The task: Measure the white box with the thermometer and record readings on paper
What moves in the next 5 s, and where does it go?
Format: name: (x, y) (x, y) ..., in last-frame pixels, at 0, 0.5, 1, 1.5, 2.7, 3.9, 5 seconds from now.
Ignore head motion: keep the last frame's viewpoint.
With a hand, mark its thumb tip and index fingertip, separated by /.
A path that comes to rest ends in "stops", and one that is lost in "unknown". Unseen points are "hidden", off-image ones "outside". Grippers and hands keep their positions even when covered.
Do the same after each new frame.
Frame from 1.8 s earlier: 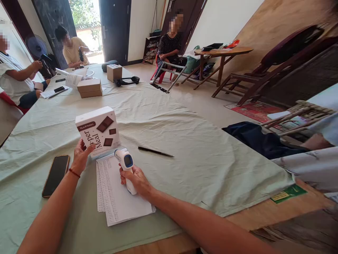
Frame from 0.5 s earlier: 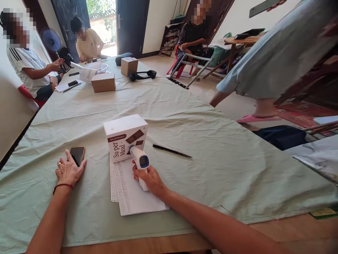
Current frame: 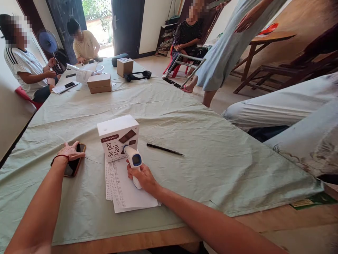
white and blue infrared thermometer: (134, 165) (134, 165) (134, 165) (135, 164) (132, 160) (133, 161) (133, 157)
left hand: (84, 154)/(77, 143) (85, 155)/(74, 143) (83, 164)/(59, 152) (116, 154)/(103, 138) (118, 150)/(109, 138) (119, 151)/(109, 137) (118, 149)/(109, 139)
right hand: (128, 168)/(127, 166) (129, 168)/(128, 167) (128, 168)/(127, 166) (129, 168)/(128, 165) (124, 162)/(125, 161) (125, 163)/(126, 162) (126, 158)/(128, 161)

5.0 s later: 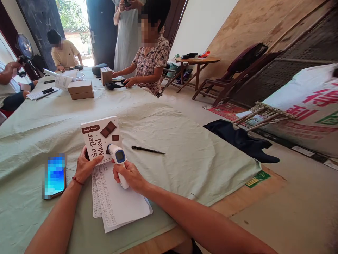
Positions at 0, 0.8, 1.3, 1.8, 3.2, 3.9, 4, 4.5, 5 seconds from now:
white Super Meal box: (101, 140) (97, 137) (91, 138) (84, 139) stops
white and blue infrared thermometer: (119, 164) (118, 166) (123, 165) (127, 172) (134, 166) stops
black pen: (148, 150) (148, 150) (148, 150) (148, 150) (147, 152) (114, 171) (112, 171) (118, 168) (115, 168)
right hand: (113, 166)/(115, 169) (112, 168)/(114, 170) (117, 167)/(117, 167) (121, 178)/(118, 176) (153, 154)/(152, 156) (106, 169)/(100, 170) (106, 171)/(99, 171) (110, 171)/(109, 171) (108, 173)/(106, 174)

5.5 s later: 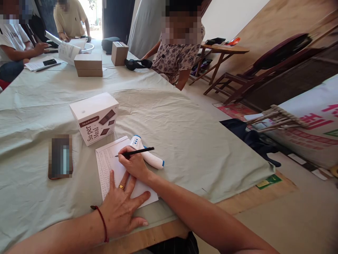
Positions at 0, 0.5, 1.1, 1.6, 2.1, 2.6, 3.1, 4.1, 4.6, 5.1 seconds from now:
black pen: (135, 152) (130, 155) (129, 155) (131, 154) (130, 155) (130, 155) (130, 155) (137, 165) (150, 175) (168, 196)
left hand: (151, 226)/(151, 193) (143, 209)/(149, 195) (144, 210)/(150, 195) (144, 209)/(150, 195) (144, 210)/(150, 195) (144, 210)/(150, 195) (144, 211)/(150, 195) (144, 210)/(150, 195) (144, 217)/(145, 212) (95, 137)/(80, 124)
right hand: (121, 155)/(119, 157) (117, 159)/(116, 160) (118, 159)/(116, 161) (118, 158)/(116, 159) (118, 159)/(116, 160) (118, 159)/(117, 160) (119, 159)/(117, 160) (122, 153)/(116, 153) (126, 157)/(122, 157) (131, 160)/(117, 152)

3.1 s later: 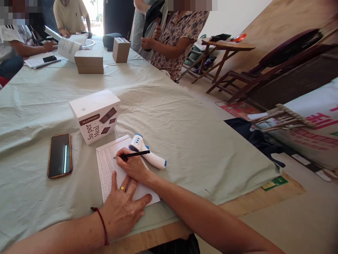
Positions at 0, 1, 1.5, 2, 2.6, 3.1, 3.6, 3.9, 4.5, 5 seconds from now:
white Super Meal box: (95, 116) (95, 116) (95, 116) (92, 117) (104, 120) (106, 122) stops
white and blue infrared thermometer: (148, 152) (148, 152) (148, 152) (148, 152) (151, 149) (149, 136) (131, 155) (130, 155) stops
black pen: (132, 155) (141, 169) (156, 178) (175, 199) stops
left hand: (145, 211)/(151, 196) (145, 210)/(151, 196) (144, 217)/(146, 212) (95, 136)/(79, 122) (96, 137)/(92, 130) (99, 139)/(94, 130) (99, 138)/(95, 130) (100, 139)/(95, 131) (99, 139)/(95, 131) (102, 140)/(95, 130)
right hand: (119, 158)/(118, 159) (123, 152)/(117, 152) (127, 156)/(123, 156) (132, 159)/(118, 151) (139, 160)/(139, 145) (142, 145)/(138, 139) (117, 149)/(115, 155) (116, 153)/(114, 151) (117, 151)/(115, 155) (117, 152)/(116, 155)

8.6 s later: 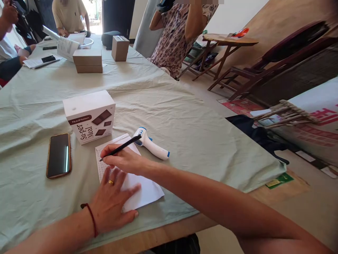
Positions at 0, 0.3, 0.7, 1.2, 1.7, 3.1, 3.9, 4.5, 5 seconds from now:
black pen: (121, 148) (132, 149) (136, 155) (131, 157) (130, 157) (131, 158) (131, 157) (132, 157) (134, 156)
left hand: (135, 214)/(140, 186) (134, 212)/(145, 193) (132, 205)/(134, 181) (136, 219)/(131, 177) (133, 216)/(131, 177) stops
right hand: (105, 159)/(103, 157) (114, 152)/(113, 151) (119, 159)/(120, 160) (118, 159)/(118, 161) (117, 160)/(117, 162) (118, 160)/(118, 162) (119, 159)/(119, 161) (120, 158)/(121, 160) (120, 156)/(122, 158)

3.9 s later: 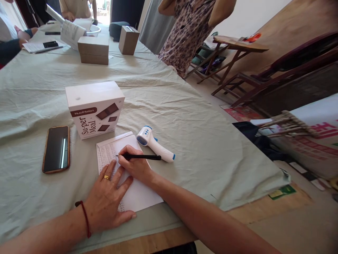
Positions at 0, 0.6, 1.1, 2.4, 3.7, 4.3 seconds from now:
white Super Meal box: (95, 109) (95, 109) (95, 109) (91, 111) (106, 119) (102, 115)
white and blue infrared thermometer: (155, 144) (155, 144) (155, 144) (155, 144) (146, 132) (147, 131)
black pen: (139, 157) (140, 156) (143, 155) (153, 175) (163, 176) (163, 176)
left hand: (133, 215)/(133, 177) (132, 215)/(132, 178) (132, 214)/(132, 179) (92, 131)/(80, 117) (101, 132)/(89, 125) (101, 130)/(87, 124)
right hand: (120, 156)/(121, 158) (122, 156)/(123, 158) (123, 154)/(124, 156) (124, 177)/(121, 157) (143, 148)/(146, 132) (137, 141)/(136, 139)

